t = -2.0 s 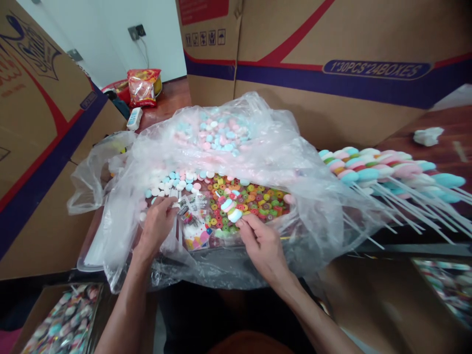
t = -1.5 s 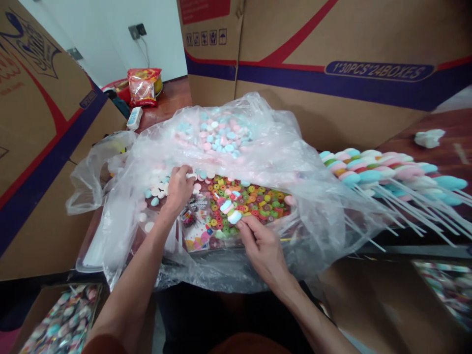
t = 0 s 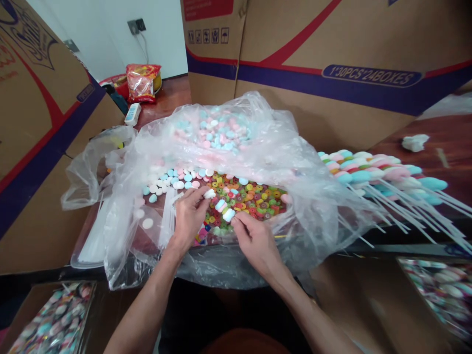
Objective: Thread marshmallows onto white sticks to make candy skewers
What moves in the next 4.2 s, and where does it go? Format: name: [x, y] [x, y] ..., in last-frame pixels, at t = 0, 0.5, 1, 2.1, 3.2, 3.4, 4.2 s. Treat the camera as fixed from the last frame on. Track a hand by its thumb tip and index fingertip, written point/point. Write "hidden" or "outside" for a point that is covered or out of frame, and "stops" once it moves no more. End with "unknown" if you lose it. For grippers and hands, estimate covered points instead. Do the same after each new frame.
white marshmallow: [209, 194] [215, 197] [220, 197] hidden hidden hidden hidden
left hand: [208, 198]/[213, 189] [215, 201]/[219, 193] [218, 199]/[215, 192] [190, 179]/[195, 176] [169, 222]/[162, 209] [175, 220]/[163, 201] [153, 222]/[156, 218]
right hand: [234, 219]/[235, 232] [236, 220]/[236, 234] [249, 226]/[248, 237] [209, 227]/[206, 228] [180, 228]/[176, 231] [184, 230]/[177, 232] [178, 241]/[166, 240]

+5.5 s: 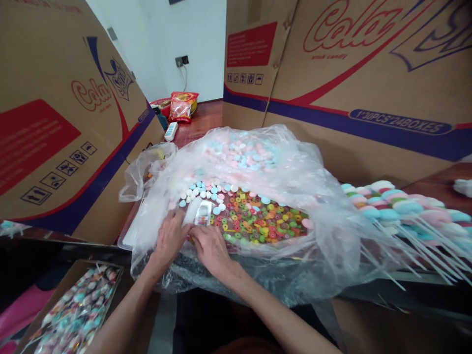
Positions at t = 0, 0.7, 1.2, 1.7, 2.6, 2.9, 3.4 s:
large clear plastic bag: [251, 202] [233, 202] [236, 201] [245, 204] stops
white skewer stick: hidden hidden [186, 210] [185, 203] [182, 188] [178, 190] [231, 229]
left hand: [188, 223]/[186, 221] [184, 220]/[185, 223] [183, 216]/[185, 217] [188, 219]/[191, 222] [179, 202]/[179, 200] [180, 207]/[181, 208] [230, 233]/[231, 247]
right hand: [196, 237]/[191, 238] [302, 180]/[290, 171] [309, 169]/[289, 161] [274, 223]/[274, 210] [212, 236]/[206, 232] [194, 220]/[196, 217] [227, 217]/[229, 230]

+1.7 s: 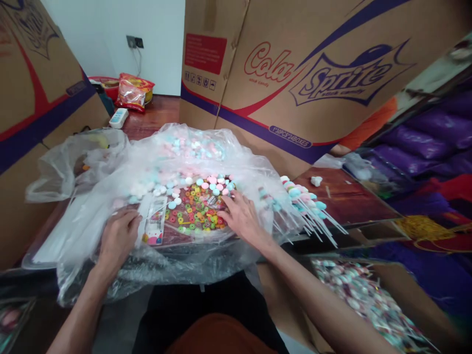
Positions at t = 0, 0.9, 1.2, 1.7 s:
white skewer stick: [135, 199] [131, 181] [126, 184] [186, 221]
left hand: [139, 217]/[142, 220] [126, 197]/[128, 196] [128, 202]/[129, 204] [184, 224]/[185, 238]
right hand: [221, 211]/[221, 200] [165, 231]/[159, 228] [145, 217]/[148, 214] [182, 209]/[183, 221]

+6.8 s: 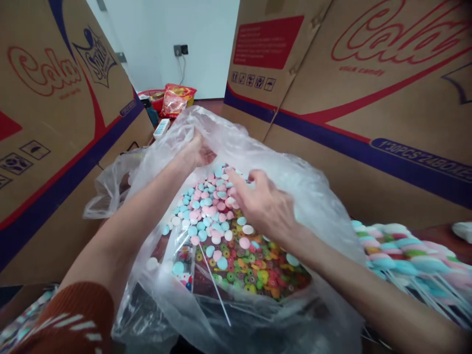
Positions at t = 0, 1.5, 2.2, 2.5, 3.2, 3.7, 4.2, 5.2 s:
white skewer stick: [215, 284] [211, 291] [178, 253] [190, 254] [225, 256] [234, 256] [219, 265] [225, 297]
pale blue-white marshmallow: hidden hidden hidden hidden [209, 253] [215, 253] [204, 239] [218, 286]
right hand: [238, 194]/[229, 174] [213, 297]/[212, 310] [174, 253]/[161, 247] [185, 260]/[181, 257] [216, 254]/[206, 245] [227, 255]/[215, 241] [224, 270]/[212, 262] [226, 294]/[225, 315]

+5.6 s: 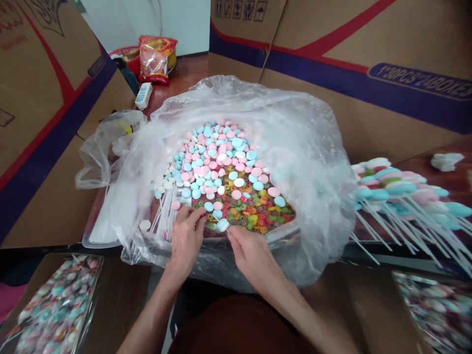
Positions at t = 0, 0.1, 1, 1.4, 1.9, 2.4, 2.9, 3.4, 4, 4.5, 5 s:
white skewer stick: [228, 231] [230, 230] [231, 229] [223, 229] [220, 230] [216, 232] [220, 223] [234, 221] stops
pale blue-white marshmallow: [223, 225] [225, 224] [226, 222] [218, 224] [214, 225] [210, 226] [216, 220] [230, 217] stops
orange gummy ring: hidden hidden [210, 213] [207, 213] [205, 218] [202, 217] [212, 217] [227, 213] stops
left hand: [202, 215]/[208, 210] [202, 215]/[207, 212] [209, 214]/[211, 210] [204, 210]/[205, 207] [204, 216]/[202, 212] [200, 215]/[199, 212] [211, 215]/[210, 212] [205, 206]/[209, 200] [213, 192]/[209, 189] stops
right hand: [232, 233]/[232, 247] [234, 232]/[233, 246] [237, 234]/[228, 238] [230, 233]/[222, 238] [230, 235]/[221, 240] [224, 238]/[218, 247] [221, 227]/[221, 241] [235, 224]/[237, 239] stops

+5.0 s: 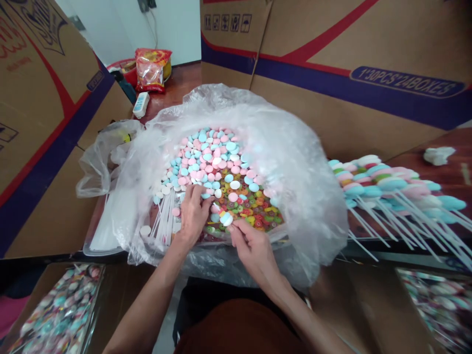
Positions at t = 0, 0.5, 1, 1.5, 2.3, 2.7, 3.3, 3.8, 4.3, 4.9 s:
white skewer stick: [230, 223] [230, 224] [231, 223] [228, 223] [221, 216] [225, 217] [246, 220] [248, 221] [247, 223] [246, 225]
pale blue-white marshmallow: [226, 219] [226, 220] [227, 218] [224, 218] [218, 212] [221, 212] [242, 215] [243, 216] [242, 217] [242, 220]
orange gummy ring: [223, 215] [223, 216] [224, 214] [221, 214] [219, 211] [217, 210] [239, 211] [240, 212] [239, 213] [238, 216]
blue marshmallow: hidden [209, 191] [210, 195] [210, 201] [214, 207] [213, 206] [235, 205] [236, 205] [235, 206] [232, 209]
left hand: [210, 197]/[209, 193] [208, 198]/[219, 189] [212, 199]/[211, 190] [213, 204]/[212, 196] [211, 213]/[218, 203] [190, 208]/[194, 199] [221, 227]/[228, 226] [224, 230]/[232, 227] [222, 232]/[233, 234] [219, 232]/[225, 231]
right hand: [231, 227]/[234, 241] [230, 227]/[232, 241] [231, 226]/[234, 241] [229, 226]/[233, 240] [221, 216]/[226, 232] [229, 219]/[225, 228] [249, 226]/[248, 238] [251, 227]/[252, 242] [251, 228]/[251, 242] [251, 231]/[250, 246]

